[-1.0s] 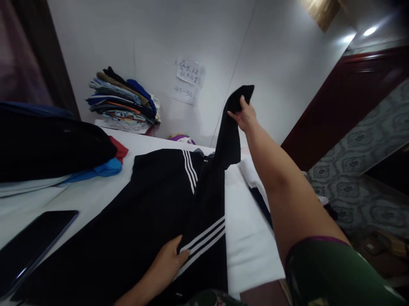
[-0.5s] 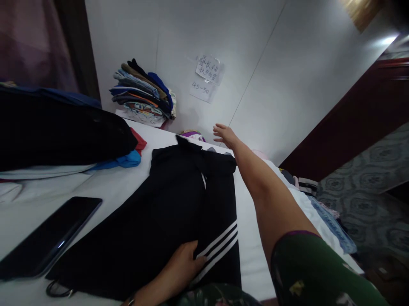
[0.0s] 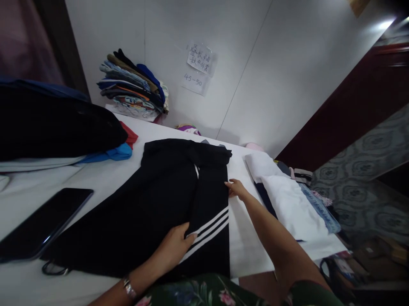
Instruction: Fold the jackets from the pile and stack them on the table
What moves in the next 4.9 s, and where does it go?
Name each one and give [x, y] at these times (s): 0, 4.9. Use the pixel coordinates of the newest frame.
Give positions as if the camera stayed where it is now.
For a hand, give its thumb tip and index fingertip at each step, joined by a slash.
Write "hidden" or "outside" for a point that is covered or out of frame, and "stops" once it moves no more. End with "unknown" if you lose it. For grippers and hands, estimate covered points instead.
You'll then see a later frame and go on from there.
black jacket with white stripes and denim collar: [171, 202] [184, 186]
left hand: [195, 232]/[193, 240] [85, 183]/[104, 179]
right hand: [224, 182]/[227, 182] [253, 221]/[256, 226]

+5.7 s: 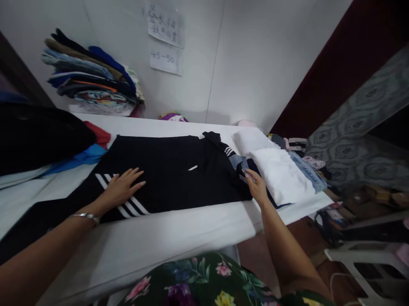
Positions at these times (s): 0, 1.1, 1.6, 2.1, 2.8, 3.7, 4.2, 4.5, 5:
black jacket with white stripes and denim collar: [171, 174] [175, 169] [173, 168] [173, 168] [174, 169] [177, 171] [181, 176] [187, 174] [172, 178]
left hand: [142, 181]/[142, 173] [231, 166]/[231, 169] [215, 183]/[220, 186] [213, 186]/[219, 188] [212, 173]/[223, 170] [208, 133]/[204, 132] [198, 111]/[195, 103] [137, 140]/[117, 123] [112, 176]/[103, 170]
right hand: [246, 176]/[243, 172] [258, 186]/[255, 184] [255, 193]/[252, 181] [256, 172]/[252, 179] [238, 194]/[235, 183] [229, 198]/[225, 182] [229, 193]/[228, 177] [232, 195]/[228, 179] [234, 197]/[225, 183]

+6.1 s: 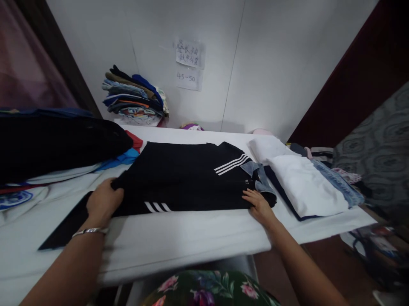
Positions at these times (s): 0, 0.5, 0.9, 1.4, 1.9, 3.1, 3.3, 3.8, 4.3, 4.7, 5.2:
black jacket with white stripes and denim collar: [189, 178] [186, 177] [180, 176] [178, 177] [179, 175] [180, 175] [182, 177] [185, 180] [184, 183] [183, 180] [187, 182]
left hand: [121, 186]/[118, 177] [178, 178]/[178, 170] [200, 170]/[199, 169] [196, 166]/[199, 160] [216, 187]/[215, 177] [215, 188]/[215, 178] stops
right hand: [254, 208]/[240, 197] [243, 208]/[239, 195] [251, 196]/[250, 186] [250, 194]/[249, 184] [262, 200]/[255, 193] [244, 191]/[244, 181] [240, 180]/[241, 170] [223, 153]/[222, 152] [208, 145]/[210, 143] [219, 127]/[219, 130] [223, 144]/[225, 144]

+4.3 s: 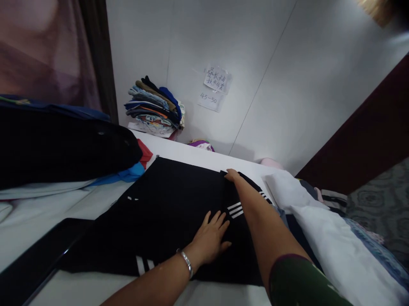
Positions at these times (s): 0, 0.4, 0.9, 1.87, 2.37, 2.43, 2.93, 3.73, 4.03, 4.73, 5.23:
black jacket with white stripes and denim collar: [189, 217] [189, 215] [191, 215] [191, 216] [191, 215] [191, 215] [192, 216] [195, 214] [193, 213] [195, 218] [198, 224]
left hand: [231, 244]/[230, 222] [232, 244]/[231, 222] [231, 243]/[231, 222] [230, 244]/[231, 223] [230, 244]/[231, 222] [230, 244]/[231, 222] [230, 244]/[232, 223] [233, 245]/[231, 223] [232, 244]/[231, 222] [233, 230]/[228, 213] [184, 169]/[190, 161]
right hand: [222, 171]/[224, 170] [239, 156]/[238, 158] [239, 174]/[241, 174] [235, 177]/[239, 178] [249, 153]/[249, 156] [250, 152]/[251, 154] [245, 164]/[247, 164] [251, 152]/[251, 151] [254, 160]/[254, 160] [249, 170]/[250, 168] [261, 169]/[263, 167]

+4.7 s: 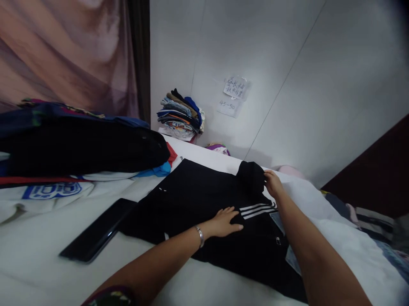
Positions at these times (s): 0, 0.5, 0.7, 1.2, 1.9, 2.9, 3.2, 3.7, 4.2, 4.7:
black jacket with white stripes and denim collar: [210, 212] [211, 218] [211, 217] [210, 217] [209, 223] [210, 219] [205, 217] [207, 218] [205, 216] [209, 221]
left hand: [243, 227]/[239, 213] [202, 169]/[207, 162] [196, 169]/[201, 164] [182, 172]/[185, 172] [165, 192]/[168, 197] [162, 196]/[165, 197] [163, 196]/[166, 196] [160, 194]/[163, 197] unknown
right hand: [262, 174]/[264, 172] [274, 175]/[277, 172] [274, 173]/[277, 170] [298, 199]/[302, 197] [266, 243]/[261, 225] [254, 248]/[252, 212] [276, 217]/[271, 214] [284, 212]/[282, 211] [292, 215]/[291, 211] [271, 217]/[273, 210]

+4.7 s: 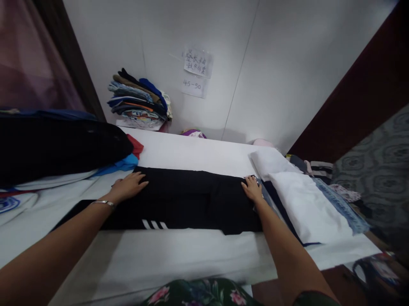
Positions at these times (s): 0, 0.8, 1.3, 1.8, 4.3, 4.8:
left hand: [146, 179]/[144, 175] [143, 169]/[137, 172] [164, 181]/[164, 173] [164, 183]/[164, 175] [162, 174]/[162, 170] [159, 164]/[156, 168]
right hand: [243, 183]/[244, 177] [254, 178]/[254, 174] [255, 182]/[255, 179] [253, 186]/[252, 185] [256, 171]/[255, 168] [257, 177]/[253, 175]

